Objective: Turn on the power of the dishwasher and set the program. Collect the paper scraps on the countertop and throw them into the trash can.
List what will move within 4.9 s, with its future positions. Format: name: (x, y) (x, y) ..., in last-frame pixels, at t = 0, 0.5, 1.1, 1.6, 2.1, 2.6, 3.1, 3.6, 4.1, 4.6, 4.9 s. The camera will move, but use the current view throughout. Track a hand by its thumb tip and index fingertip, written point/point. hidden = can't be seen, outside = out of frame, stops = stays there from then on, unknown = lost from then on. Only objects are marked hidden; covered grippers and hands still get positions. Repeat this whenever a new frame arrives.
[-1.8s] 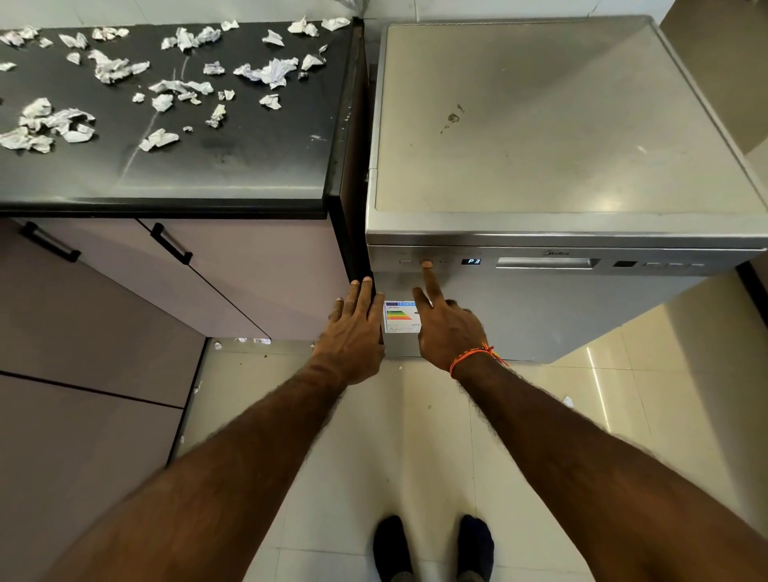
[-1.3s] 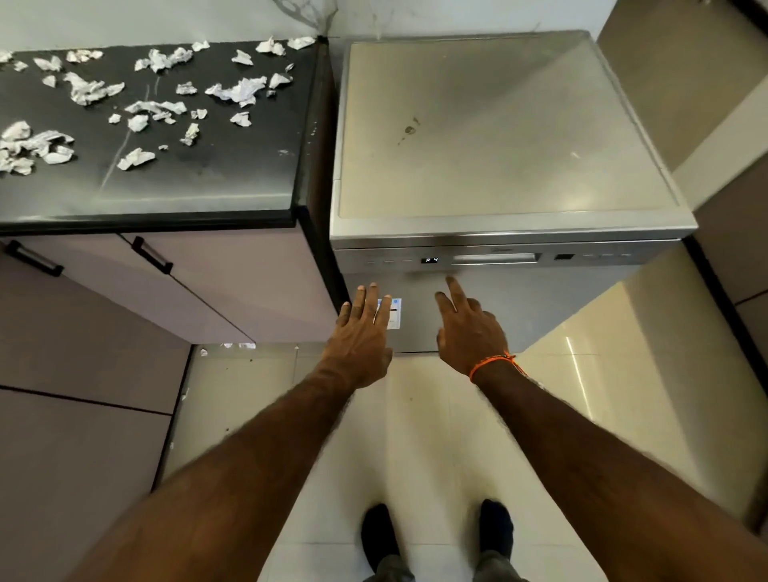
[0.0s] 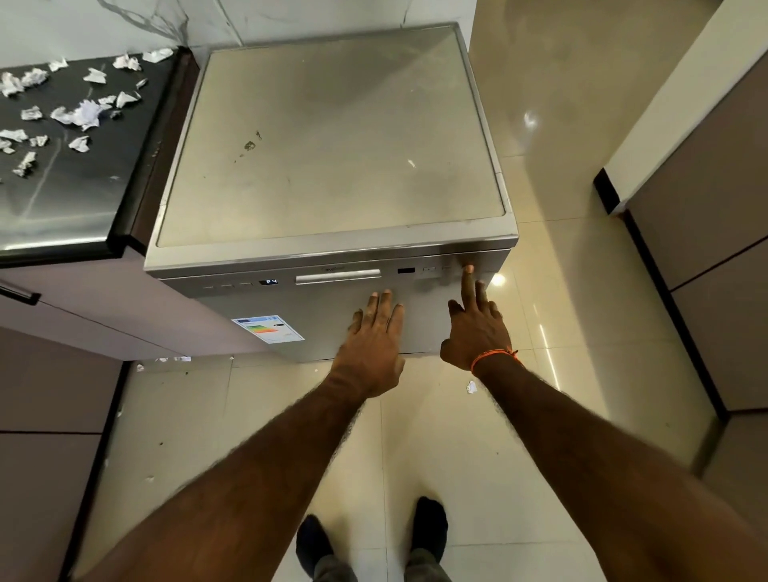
white crumpled paper scraps: (74, 114) (74, 114) (74, 114) (74, 114) (74, 114) (74, 114) (74, 114) (132, 171) (152, 164) (160, 176) (123, 163)
left hand: (402, 354)/(398, 300) (404, 352)/(393, 300) (322, 372)/(289, 312) (111, 361)/(74, 309) outside outside outside outside (29, 143)/(18, 107) (78, 122)/(77, 98) (36, 111)/(26, 91)
right hand: (443, 346)/(451, 313) (440, 340)/(447, 299) (367, 346)/(358, 316) (160, 321)/(149, 290) (29, 274)/(36, 249) (26, 203)/(54, 181) (15, 161)/(55, 137) (34, 144)/(65, 124) (66, 110)/(81, 94) (124, 69)/(152, 56) (83, 69)/(104, 55)

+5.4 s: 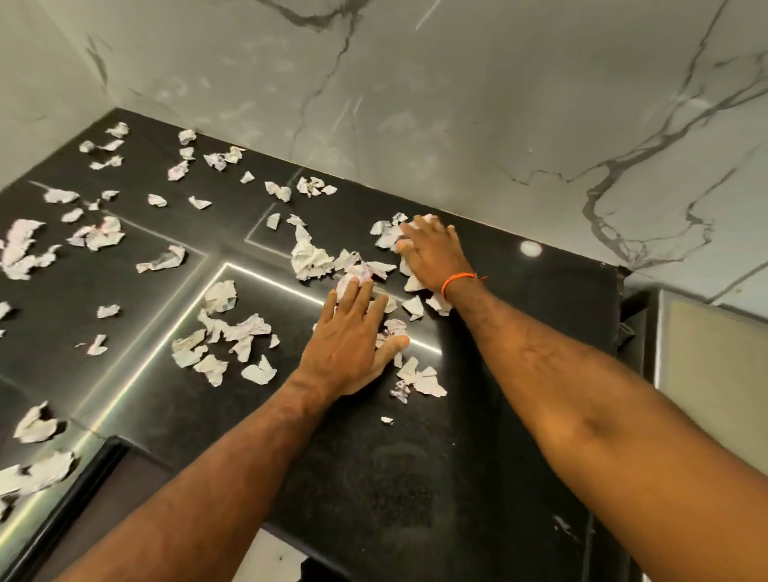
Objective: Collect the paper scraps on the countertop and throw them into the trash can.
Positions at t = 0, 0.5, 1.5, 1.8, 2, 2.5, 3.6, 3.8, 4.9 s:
white crumpled paper scraps: (360, 276) (346, 304) (299, 311) (287, 312) (256, 297) (247, 288) (240, 277) (235, 291) (164, 299)
left hand: (404, 333)/(383, 290) (397, 396)/(350, 322) (291, 362)/(280, 313) (267, 376)/(258, 320) (214, 345)/(209, 306) (272, 350)/(256, 290) (242, 275)/(228, 245) (237, 287)/(220, 256) (49, 411)/(29, 374)
right hand: (403, 243)/(403, 225) (388, 285)/(379, 274) (357, 335)/(363, 314) (328, 344)/(369, 325) (260, 319)/(291, 290) (316, 269)/(327, 254) (261, 220)/(261, 215) (255, 244)/(252, 238) (112, 364)/(130, 323)

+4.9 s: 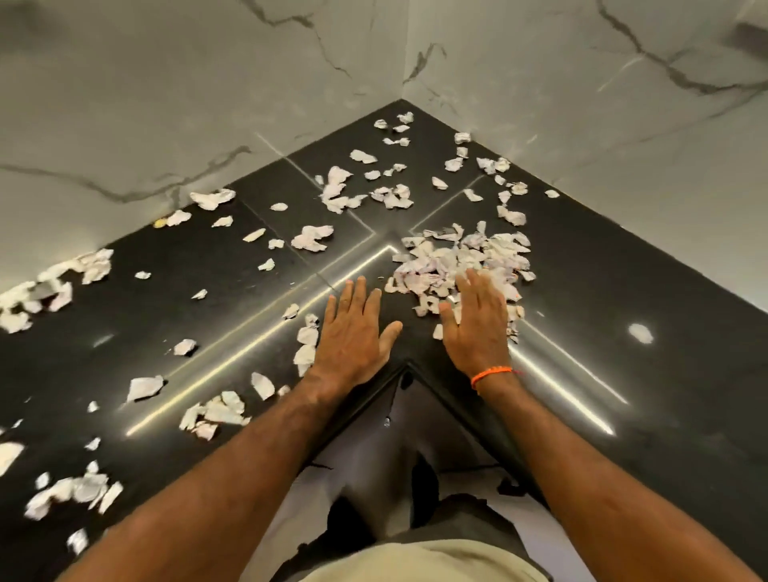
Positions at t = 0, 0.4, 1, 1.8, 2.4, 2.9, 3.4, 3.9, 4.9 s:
white crumpled paper scraps: (458, 266) (463, 276) (428, 282) (301, 317) (127, 392) (91, 389) (65, 375) (41, 349) (169, 294)
left hand: (396, 321)/(374, 288) (294, 362)/(264, 340) (274, 394)/(248, 367) (141, 506)/(55, 533) (16, 503)/outside outside outside outside (145, 275)/(147, 257)
right hand: (444, 303)/(459, 277) (332, 372)/(335, 321) (304, 341)/(311, 303) (191, 425)/(189, 373) (100, 482)/(104, 400) (71, 549)/(69, 443) (12, 484)/(39, 391) (74, 368)/(88, 326) (176, 294)/(204, 268)

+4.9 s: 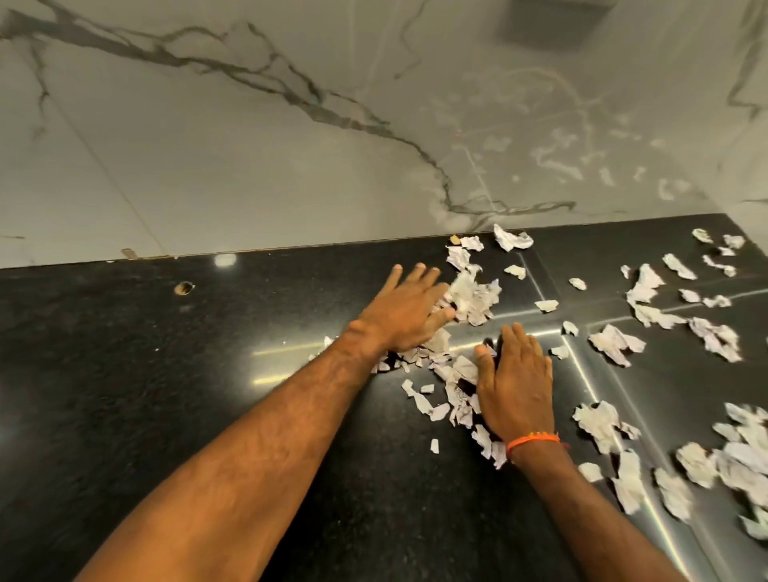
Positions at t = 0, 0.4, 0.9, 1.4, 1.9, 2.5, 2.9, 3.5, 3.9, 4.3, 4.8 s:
white crumpled paper scraps: (458, 336) (453, 353) (540, 369) (574, 369) (616, 372) (627, 337) (610, 325) (697, 375) (754, 418) outside outside
left hand: (452, 307)/(443, 278) (375, 341)/(348, 306) (507, 366)/(506, 331) (517, 401)/(472, 342) (515, 325)/(490, 291) (504, 267)/(483, 239) (512, 272)/(504, 245) (556, 364)/(512, 322) (604, 367)/(581, 333) (679, 406)/(669, 370) (598, 425)/(567, 376)
right hand: (482, 349)/(506, 327) (432, 308)/(437, 278) (526, 396)/(538, 363) (542, 414)/(558, 381) (533, 394)/(569, 347) (562, 278)/(573, 257) (532, 267)/(517, 250) (592, 315)/(584, 298) (634, 370)/(627, 344) (704, 451)/(719, 416) (633, 442)/(661, 402)

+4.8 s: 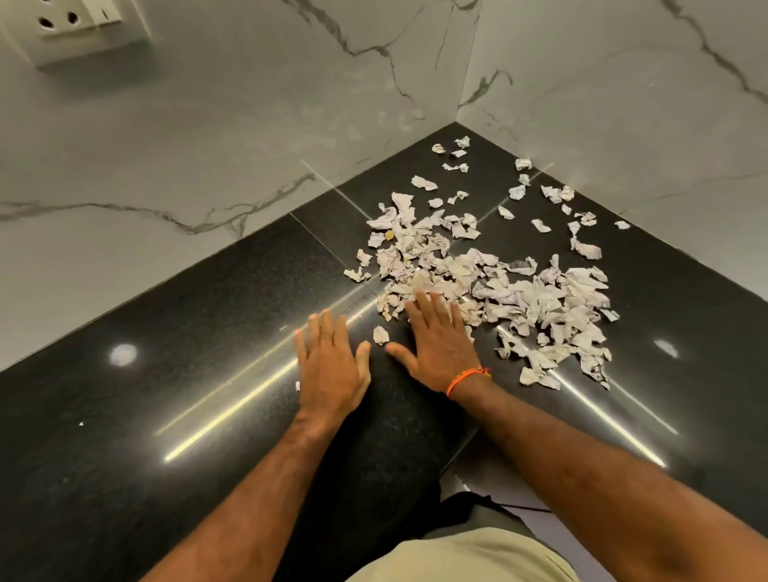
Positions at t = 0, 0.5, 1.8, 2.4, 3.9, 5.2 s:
white crumpled paper scraps: (480, 282) (478, 275) (443, 266) (462, 274) (466, 281) (475, 282)
left hand: (365, 344)/(340, 318) (412, 296)/(366, 275) (453, 157)/(465, 150) (499, 168)/(512, 162) (478, 182)/(479, 169) (430, 212)/(424, 204)
right hand: (392, 342)/(412, 300) (438, 273)/(451, 253) (483, 161)/(480, 171) (530, 175)/(525, 173) (491, 184)/(487, 170) (481, 205)/(475, 205)

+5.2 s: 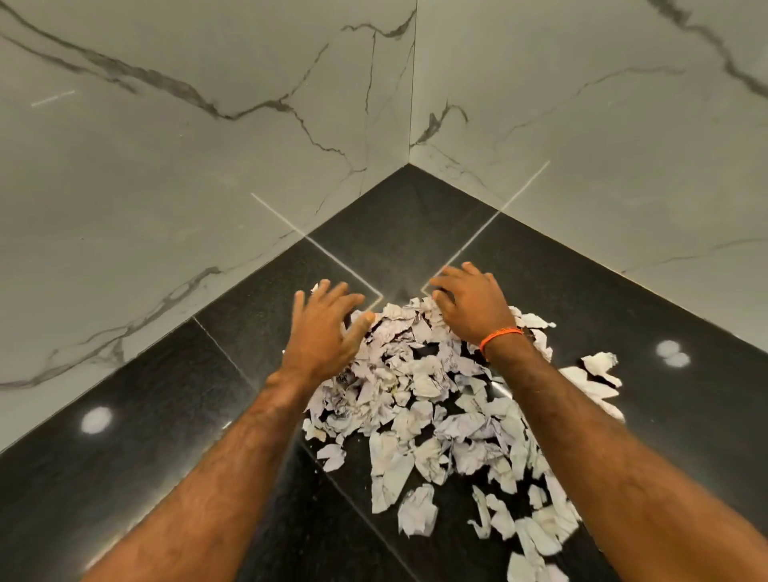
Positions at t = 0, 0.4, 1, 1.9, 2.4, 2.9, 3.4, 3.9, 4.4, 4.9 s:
white crumpled paper scraps: (438, 402) (439, 416) (432, 426) (498, 450) (507, 447) (485, 452) (493, 470) (473, 470) (470, 463) (488, 436)
left hand: (368, 312)/(362, 295) (377, 341)/(380, 329) (348, 374)/(328, 341) (538, 445)/(515, 387) (534, 343)/(537, 312) (463, 334)/(447, 317) (508, 407)/(499, 379) (487, 456)/(476, 406) (450, 420)/(432, 386) (483, 387)/(479, 364)
right hand: (438, 290)/(432, 285) (422, 314)/(425, 328) (335, 330)/(324, 306) (592, 405)/(579, 379) (576, 378)/(559, 357) (528, 357)/(514, 340) (593, 442)/(611, 405) (490, 507)/(526, 426) (508, 450)/(533, 404) (510, 385)/(489, 377)

